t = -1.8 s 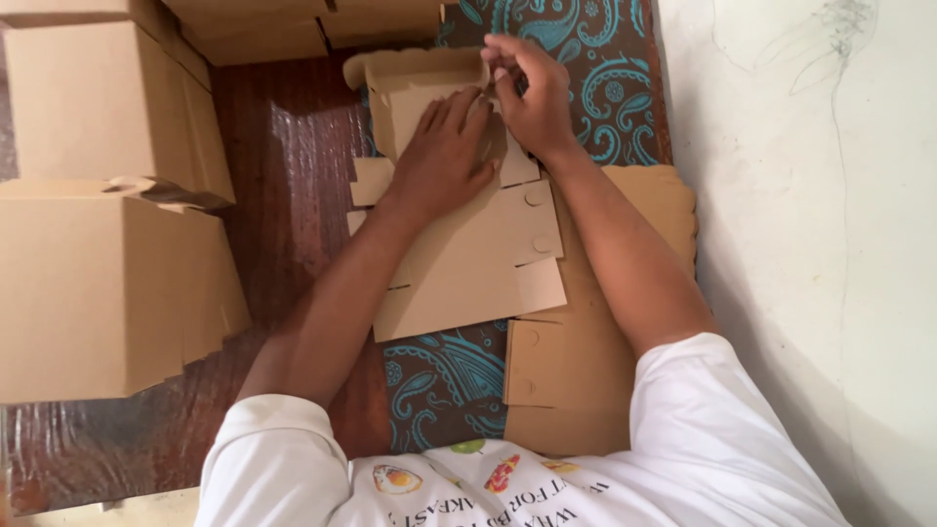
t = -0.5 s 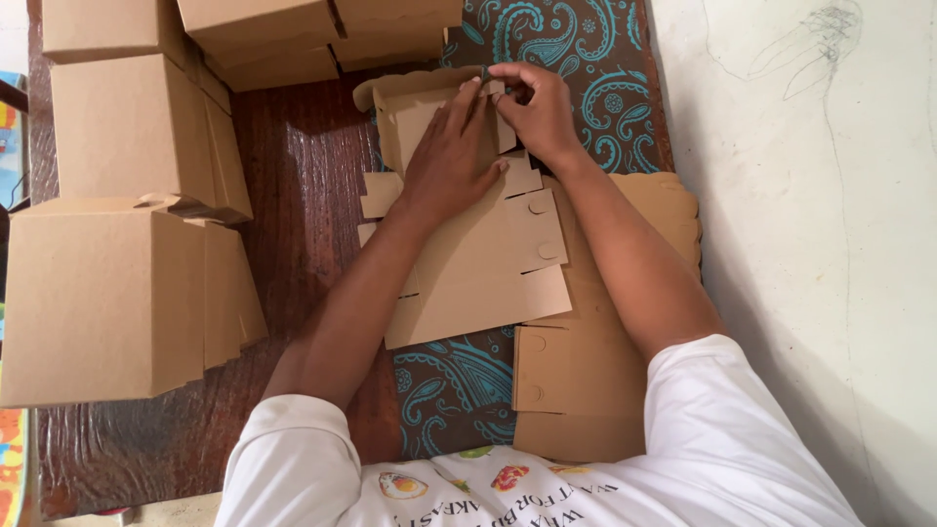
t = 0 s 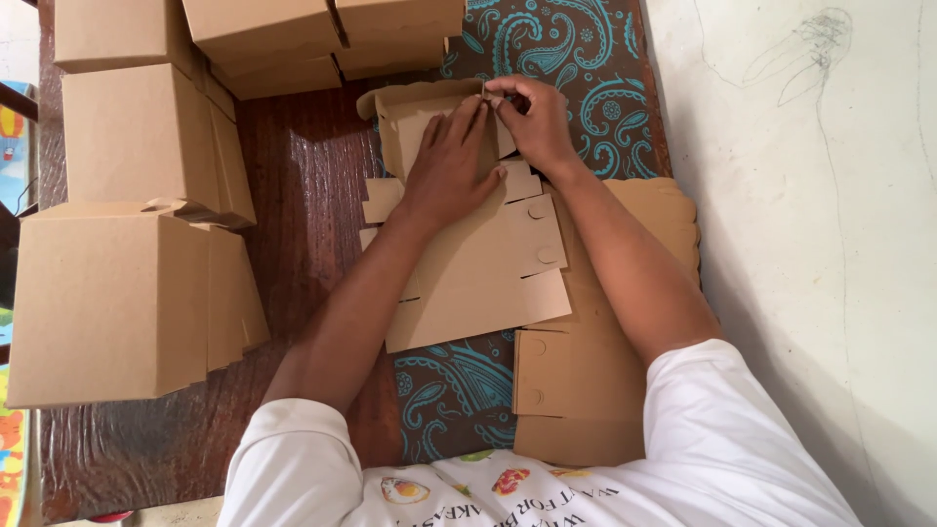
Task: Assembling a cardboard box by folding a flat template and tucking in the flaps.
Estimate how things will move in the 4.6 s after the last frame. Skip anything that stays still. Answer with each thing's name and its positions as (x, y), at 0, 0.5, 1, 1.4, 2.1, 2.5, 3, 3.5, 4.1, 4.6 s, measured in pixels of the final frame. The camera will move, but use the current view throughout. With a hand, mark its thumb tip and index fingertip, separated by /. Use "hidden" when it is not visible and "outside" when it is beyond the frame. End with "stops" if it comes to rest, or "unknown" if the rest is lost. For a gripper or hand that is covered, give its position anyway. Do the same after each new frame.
brown cardboard clamshell box template: (461, 214) (462, 215) (462, 214) (462, 214) (461, 212) (459, 213) (454, 211) (434, 208) (437, 211) (441, 211)
left hand: (504, 166)/(486, 104) (499, 167)/(488, 108) (499, 165)/(483, 101) (494, 162)/(483, 108) (498, 176)/(491, 108) (423, 116)/(426, 112) (364, 117)/(358, 111) (370, 125)/(376, 122) (366, 112)/(374, 105) (375, 106)/(378, 97)
right hand: (491, 96)/(485, 87) (495, 100)/(486, 82) (490, 97)/(495, 79) (507, 94)/(499, 83) (488, 95)/(486, 89) (497, 97)/(490, 93) (447, 136)/(425, 102) (370, 156)/(377, 89) (384, 161)/(383, 103) (386, 158)/(384, 103)

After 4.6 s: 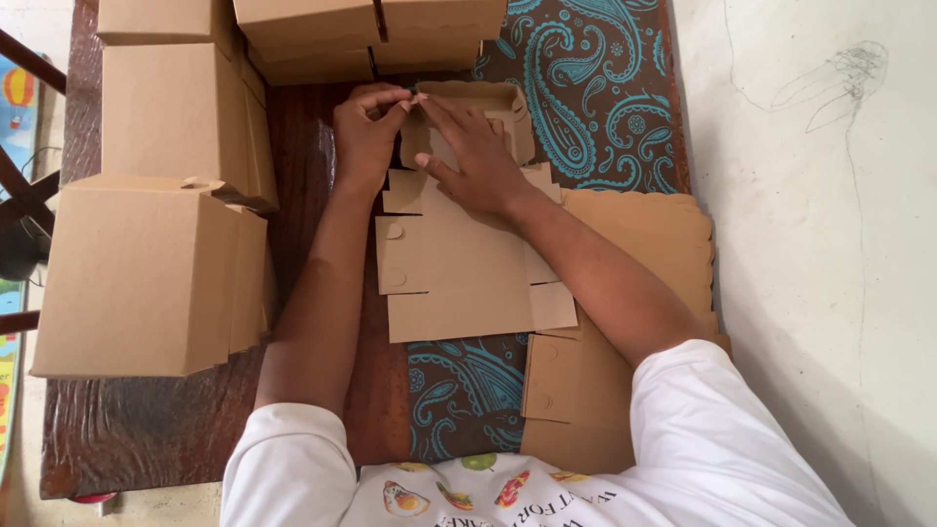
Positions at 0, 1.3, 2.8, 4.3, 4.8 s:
left hand: (409, 102)/(412, 94) (406, 102)/(407, 94) (403, 101)/(400, 95) (394, 108)/(393, 126) (527, 248)/(514, 196)
right hand: (418, 155)/(419, 100) (420, 157)/(417, 106) (417, 162)/(415, 105) (433, 143)/(434, 116) (545, 154)/(548, 131)

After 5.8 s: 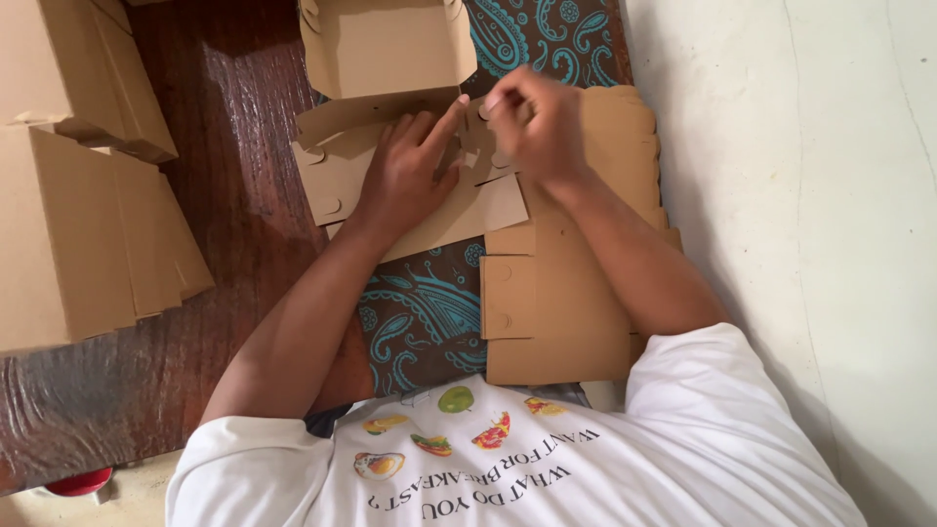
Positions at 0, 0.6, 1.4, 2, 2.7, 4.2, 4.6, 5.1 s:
left hand: (453, 160)/(462, 99) (453, 160)/(466, 102) (454, 164)/(468, 106) (453, 167)/(469, 107) (457, 167)/(470, 107) (460, 168)/(478, 110) stops
right hand: (490, 99)/(491, 106) (491, 99)/(489, 85) (487, 101)/(489, 83) (487, 101)/(489, 84) (484, 104)/(485, 87) (485, 112)/(463, 94) (473, 108)/(465, 85) (483, 95)/(491, 68)

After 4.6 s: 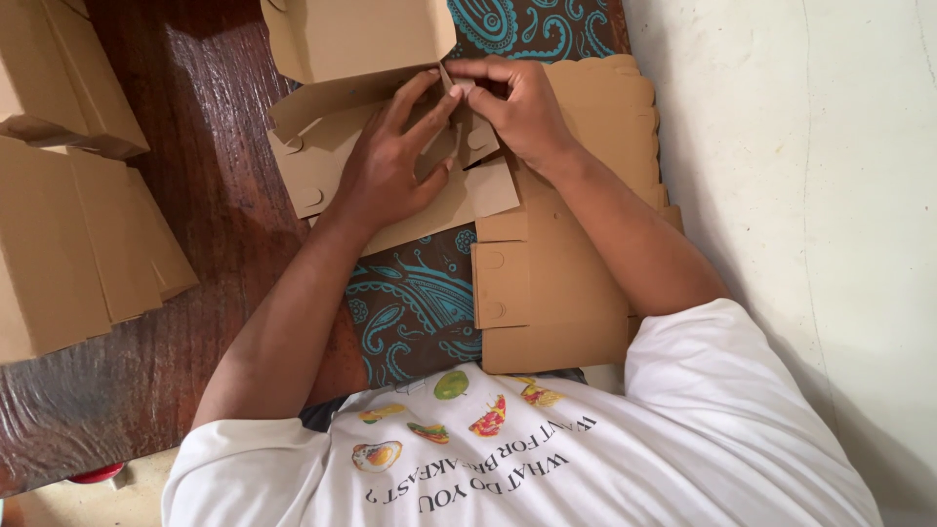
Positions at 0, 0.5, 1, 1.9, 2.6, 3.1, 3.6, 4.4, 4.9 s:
left hand: (443, 155)/(459, 91) (442, 159)/(460, 95) (444, 157)/(461, 97) (443, 150)/(447, 99) (444, 151)/(451, 98) (447, 154)/(451, 119) (424, 142)/(423, 132) (431, 143)/(429, 83) (433, 147)/(428, 95)
right hand: (456, 88)/(447, 63) (467, 73)/(474, 42) (459, 79)/(453, 65) (463, 82)/(462, 76) (458, 81)/(455, 74) (447, 95)/(440, 85) (445, 97)/(444, 103) (444, 92)/(436, 82) (457, 111)/(449, 110)

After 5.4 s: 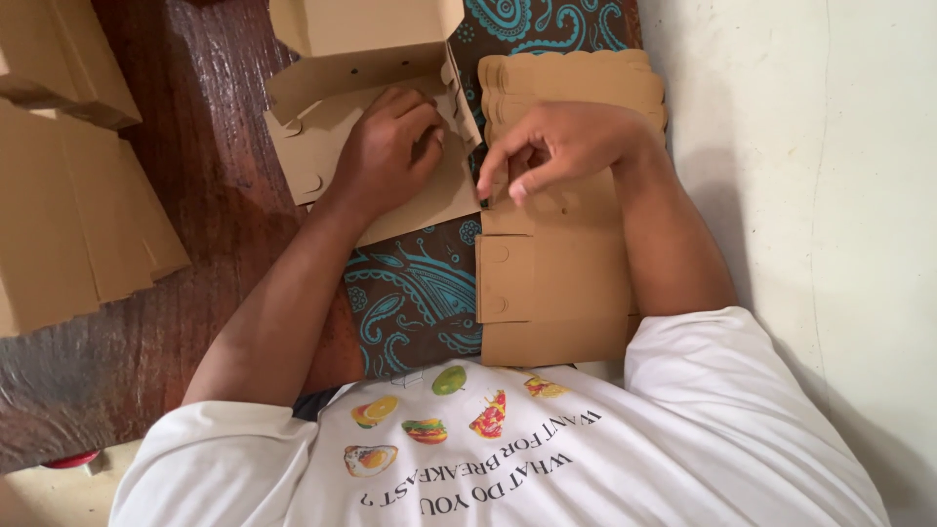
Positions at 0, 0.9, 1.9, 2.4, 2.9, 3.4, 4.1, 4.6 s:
brown cardboard clamshell box template: (379, 81) (380, 86) (387, 67) (389, 65) stops
left hand: (433, 128)/(431, 135) (444, 195)/(438, 156) (469, 175)/(460, 132) (474, 147)/(484, 117) (475, 146)/(474, 121) (476, 148)/(467, 124) (478, 147)/(476, 127) (482, 146)/(480, 133)
right hand: (508, 194)/(484, 192) (465, 215)/(462, 197) (469, 108)/(462, 96) (488, 110)/(462, 74) (496, 122)/(469, 72) (495, 125)/(472, 72) stops

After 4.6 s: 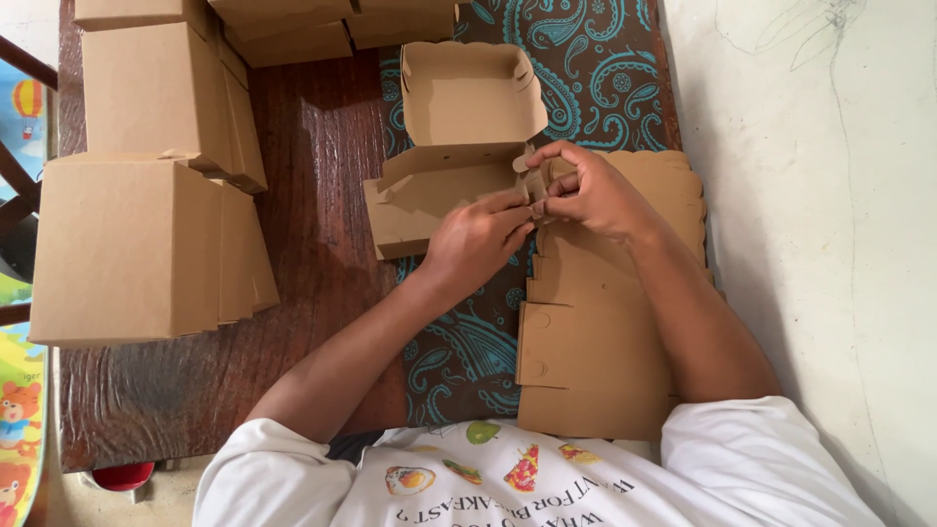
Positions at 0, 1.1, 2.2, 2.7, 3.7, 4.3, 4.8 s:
brown cardboard clamshell box template: (466, 155) (469, 147) (475, 143) (475, 142) (472, 142) (467, 141) (465, 136)
left hand: (532, 224)/(531, 213) (524, 225)/(533, 212) (523, 225)/(536, 203) (522, 227)/(535, 204) (524, 228)/(520, 223) (520, 233)/(511, 214) (396, 186)/(381, 173)
right hand: (542, 207)/(532, 168) (539, 202)/(532, 158) (554, 208)/(549, 201) (545, 209)/(542, 201) (536, 207)/(536, 199) (532, 192)/(536, 197) (546, 179)/(549, 181)

